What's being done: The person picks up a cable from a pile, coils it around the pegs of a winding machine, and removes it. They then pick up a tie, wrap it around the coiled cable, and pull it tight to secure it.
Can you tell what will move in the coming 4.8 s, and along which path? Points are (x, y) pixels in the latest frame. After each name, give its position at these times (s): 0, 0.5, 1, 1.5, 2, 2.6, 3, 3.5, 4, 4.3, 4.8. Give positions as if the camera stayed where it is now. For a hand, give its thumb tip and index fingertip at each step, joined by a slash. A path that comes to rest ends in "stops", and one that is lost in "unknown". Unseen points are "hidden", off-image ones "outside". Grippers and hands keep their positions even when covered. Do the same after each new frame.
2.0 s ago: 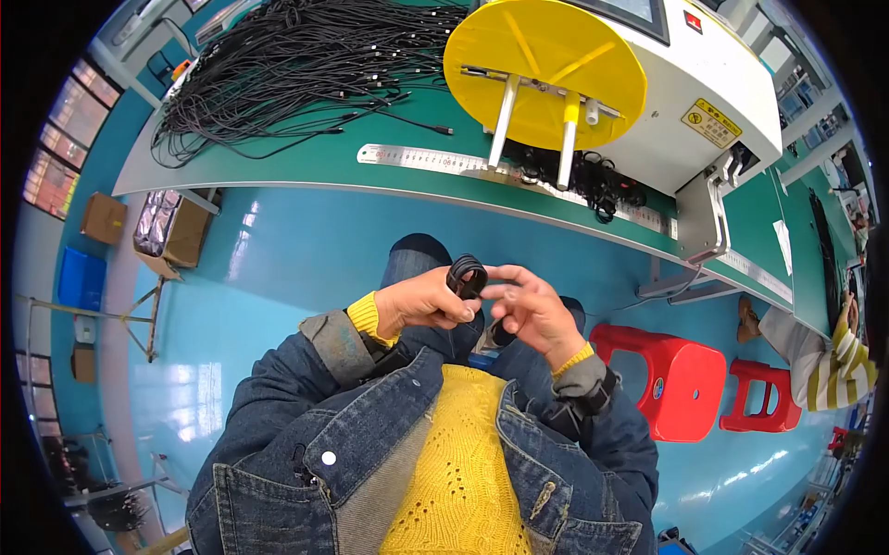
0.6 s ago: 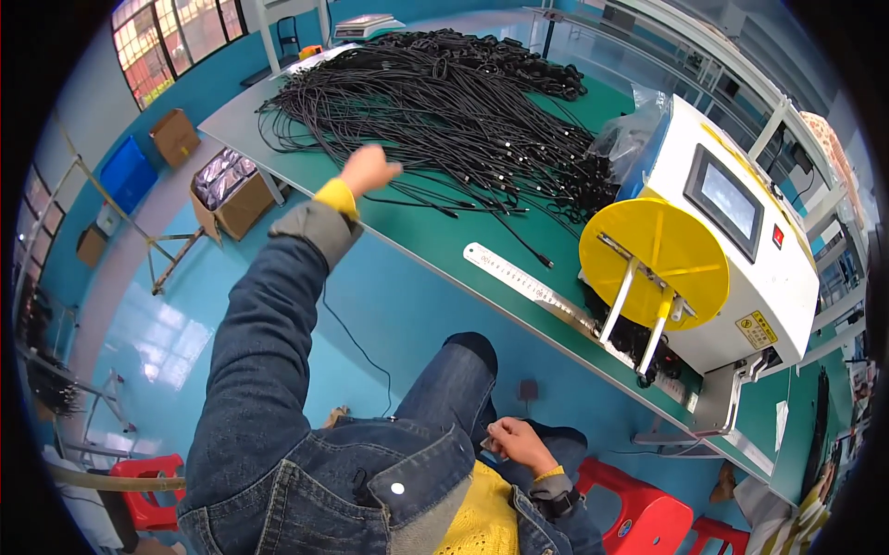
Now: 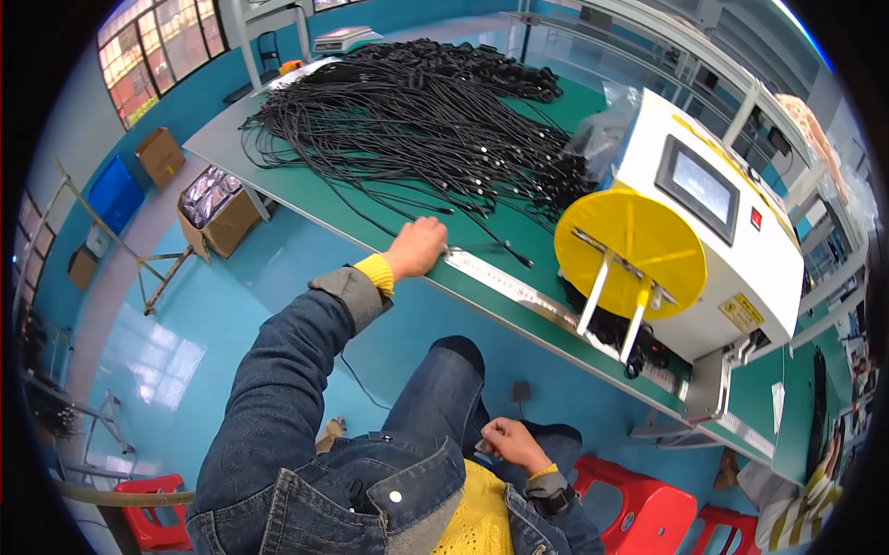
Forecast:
black cable: (372, 222) (426, 331) (414, 274) (431, 282) (596, 290) (611, 313) (621, 307) (618, 305) (615, 311) (615, 313) (616, 325)
left hand: (443, 244)/(440, 238) (516, 408)/(524, 401) (602, 267)/(600, 262) (580, 264)/(582, 261) (568, 283)/(581, 264) (580, 325)/(602, 291) (603, 322)/(610, 280) (605, 327)/(606, 282) (607, 326)/(618, 270) (610, 322)/(623, 265) (603, 332)/(598, 314)
right hand: (482, 431)/(483, 436) (572, 407)/(584, 394) (639, 306)/(646, 307) (625, 366)/(628, 372) (593, 400)/(590, 406) (586, 389)/(585, 396) (614, 337)/(637, 330) (598, 333)/(642, 301) (597, 327)/(656, 306) (597, 327)/(648, 299) (602, 325)/(633, 320)

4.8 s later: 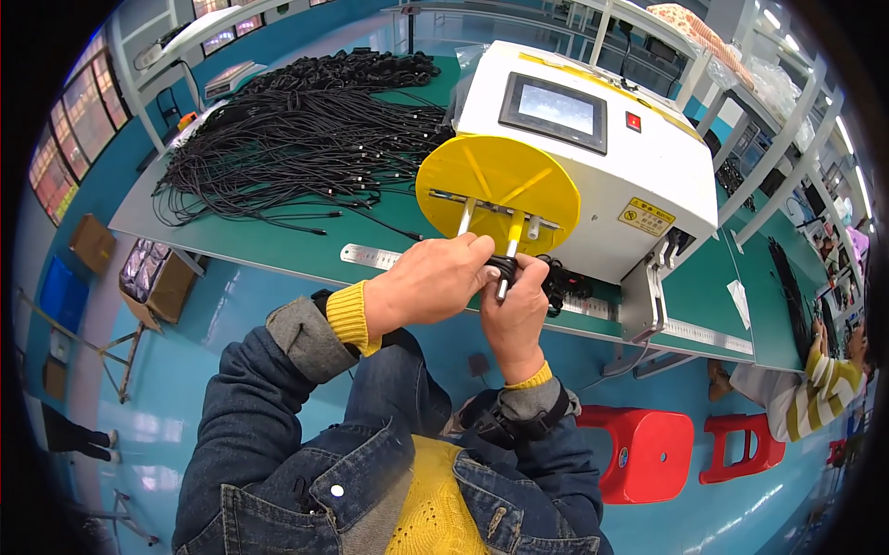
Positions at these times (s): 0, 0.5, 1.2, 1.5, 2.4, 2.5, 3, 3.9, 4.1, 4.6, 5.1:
black cable: (500, 266) (454, 369) (441, 397) (436, 397) (433, 398) (435, 395) (432, 370) (442, 316) (436, 326) (457, 372) (446, 364)
small black tie: hidden hidden hidden hidden hidden hidden hidden (465, 325) (462, 352) (482, 373) (453, 365)
left hand: (486, 277)/(476, 261) (455, 365)/(441, 352) (461, 410)/(446, 421) (458, 410)/(434, 416) (440, 423)/(438, 427) (441, 422)/(439, 425) (436, 400)/(432, 400) (460, 331)/(461, 328) (455, 343)/(455, 339) (466, 394)/(465, 389) (448, 391)/(461, 389)
right hand: (489, 272)/(518, 257) (459, 360)/(472, 349) (445, 392)/(454, 383) (443, 393)/(447, 380) (443, 393)/(448, 385) (444, 393)/(450, 386) (448, 367)/(453, 357) (470, 328)/(464, 330) (473, 359)/(465, 356) (482, 385)/(486, 357) (475, 388)/(471, 376)

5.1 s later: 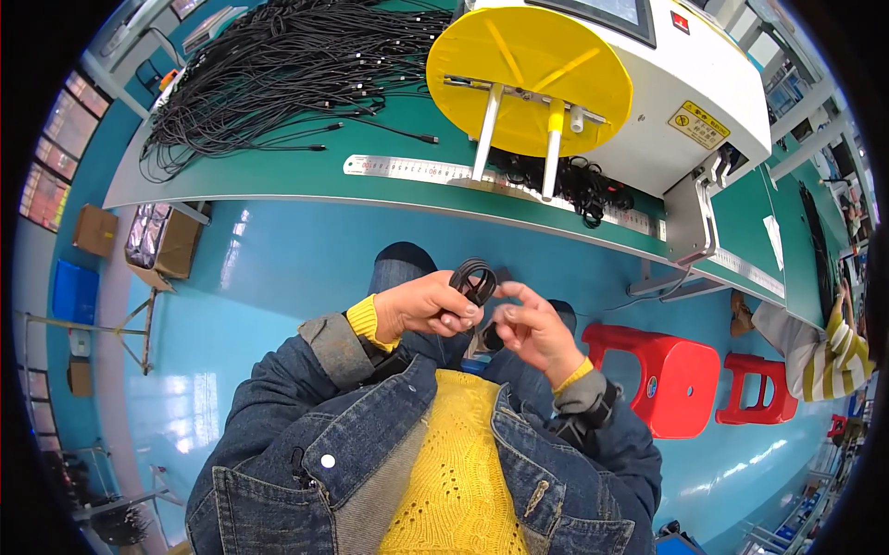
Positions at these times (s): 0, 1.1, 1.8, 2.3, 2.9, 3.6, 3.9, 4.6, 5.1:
black cable: (472, 283) (495, 289) (493, 283) (479, 305) (474, 324) (470, 326) (460, 314) hidden hidden
small black tie: (481, 284) (495, 289) (495, 283) (480, 304) (475, 314) (470, 325) hidden hidden hidden
left hand: (475, 316)/(490, 312) (476, 294)/(475, 288) (472, 290)/(473, 273) (484, 325)/(488, 313) (483, 345)/(479, 321) (467, 310)/(485, 335) (460, 322)/(478, 337) (357, 203)/(364, 208) (285, 174)/(287, 160)
right hand: (507, 311)/(500, 296) (506, 292)/(517, 284) (508, 286)/(512, 275) (492, 305)/(490, 289) (484, 297)/(493, 305) (486, 284)/(489, 308) (469, 272)/(474, 302) (514, 341)/(523, 353) (519, 333)/(524, 344)

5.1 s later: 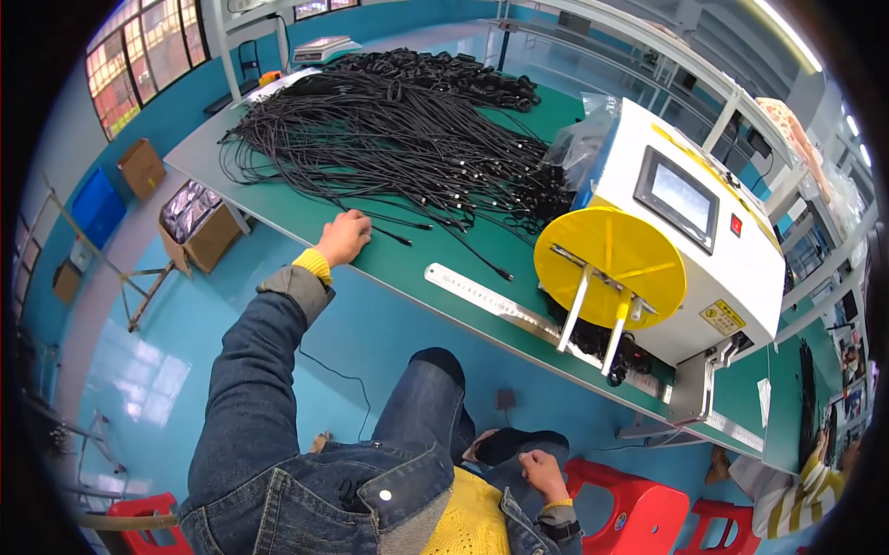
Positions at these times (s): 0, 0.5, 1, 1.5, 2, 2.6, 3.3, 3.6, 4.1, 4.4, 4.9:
black cable: (338, 207) (387, 265) (492, 381) (531, 383) (520, 338) (402, 301) (550, 277) (589, 299) (596, 322) (603, 332) (603, 325)
left hand: (366, 242)/(372, 230) (335, 218)/(339, 207) (491, 381)/(486, 381) (541, 383)/(541, 386) (582, 347)/(593, 334) (587, 282)/(587, 277) (558, 283)/(564, 274) (555, 301)/(565, 283) (556, 336)/(576, 307) (582, 342)/(602, 312) (584, 341)/(589, 273)
right hand: (522, 455)/(522, 466) (520, 454)/(521, 458) (542, 440)/(575, 416) (576, 417)/(601, 395) (630, 375)/(645, 365) (623, 315)/(629, 316) (564, 408)/(563, 411) (555, 412)/(554, 416) (551, 410)/(550, 414) (591, 370)/(593, 372) (590, 347)/(644, 308)

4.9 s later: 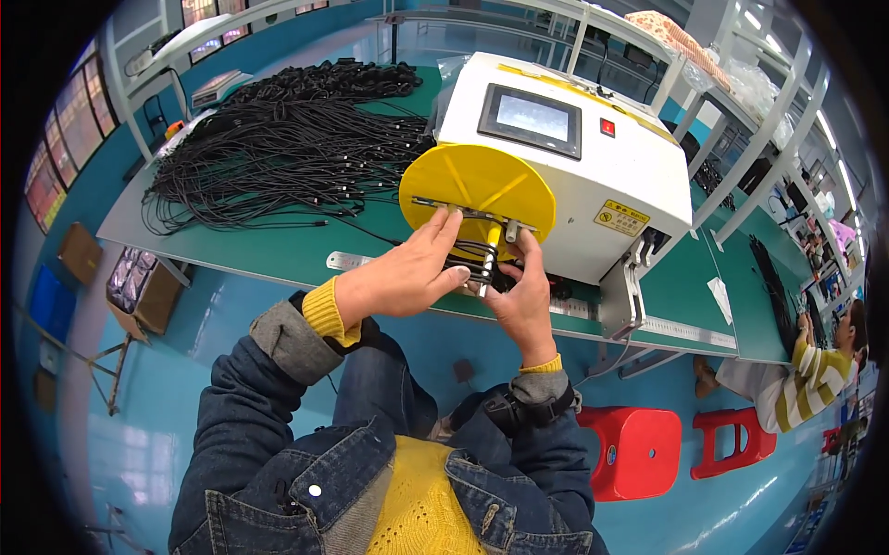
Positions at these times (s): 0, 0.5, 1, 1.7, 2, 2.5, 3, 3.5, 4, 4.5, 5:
black cable: (475, 255) (474, 262) (456, 262) (426, 387) (426, 384) (420, 408) (420, 398) (421, 409) (419, 401) (446, 385) (433, 386)
left hand: (460, 275)/(449, 213) (462, 278)/(461, 260) (450, 262)/(449, 253) (446, 368)/(458, 373) (444, 386)/(447, 374) (435, 421)/(438, 413) (420, 423)/(419, 418) (431, 433)/(429, 428) (427, 418)/(425, 416) (463, 387)/(457, 406) (448, 352)/(453, 399)
right hand: (479, 282)/(522, 230) (475, 288)/(497, 253) (451, 278)/(476, 272) (437, 379)/(451, 365) (439, 384)/(452, 367) (433, 394)/(443, 382) (426, 398)/(431, 381) (427, 395)/(434, 388) (431, 395)/(439, 390) (452, 383)/(459, 374) (449, 371)/(455, 367)

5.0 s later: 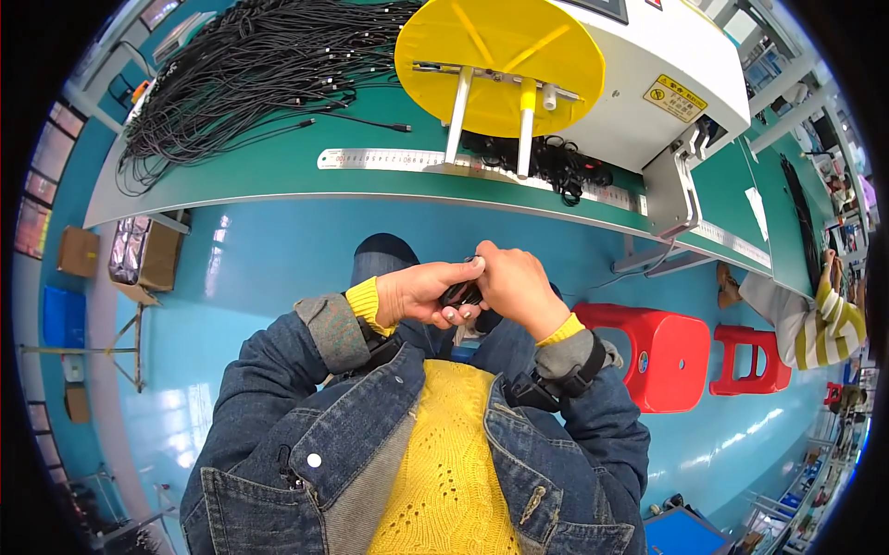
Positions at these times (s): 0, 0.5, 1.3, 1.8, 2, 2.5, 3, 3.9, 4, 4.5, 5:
black cable: (460, 293) (464, 292) (455, 269) (465, 218) (468, 186) (471, 182) (442, 153) (407, 155) (397, 157) (412, 171) (427, 211)
small black tie: hidden hidden (580, 193) (553, 202) (507, 195) (490, 187) (498, 171) (476, 196) (478, 199) (490, 214) (453, 246)
left hand: (476, 251)/(484, 307) (478, 321)/(469, 321) (474, 292)/(470, 292) (495, 232)/(493, 236) (494, 189)/(493, 190) (484, 182)/(481, 175) (461, 169)/(454, 162) (423, 161)/(424, 147) (411, 166)/(415, 152) (444, 186)/(442, 180) (454, 229)/(452, 216)
right hand: (478, 273)/(484, 268) (469, 283)/(477, 276) (585, 188)/(585, 189) (564, 189)/(566, 185) (523, 200)/(519, 192) (494, 190)/(494, 186) (519, 182)/(519, 187) (499, 206)/(498, 212) (491, 207)/(490, 215) (496, 215)/(494, 221) (471, 250)/(468, 259)

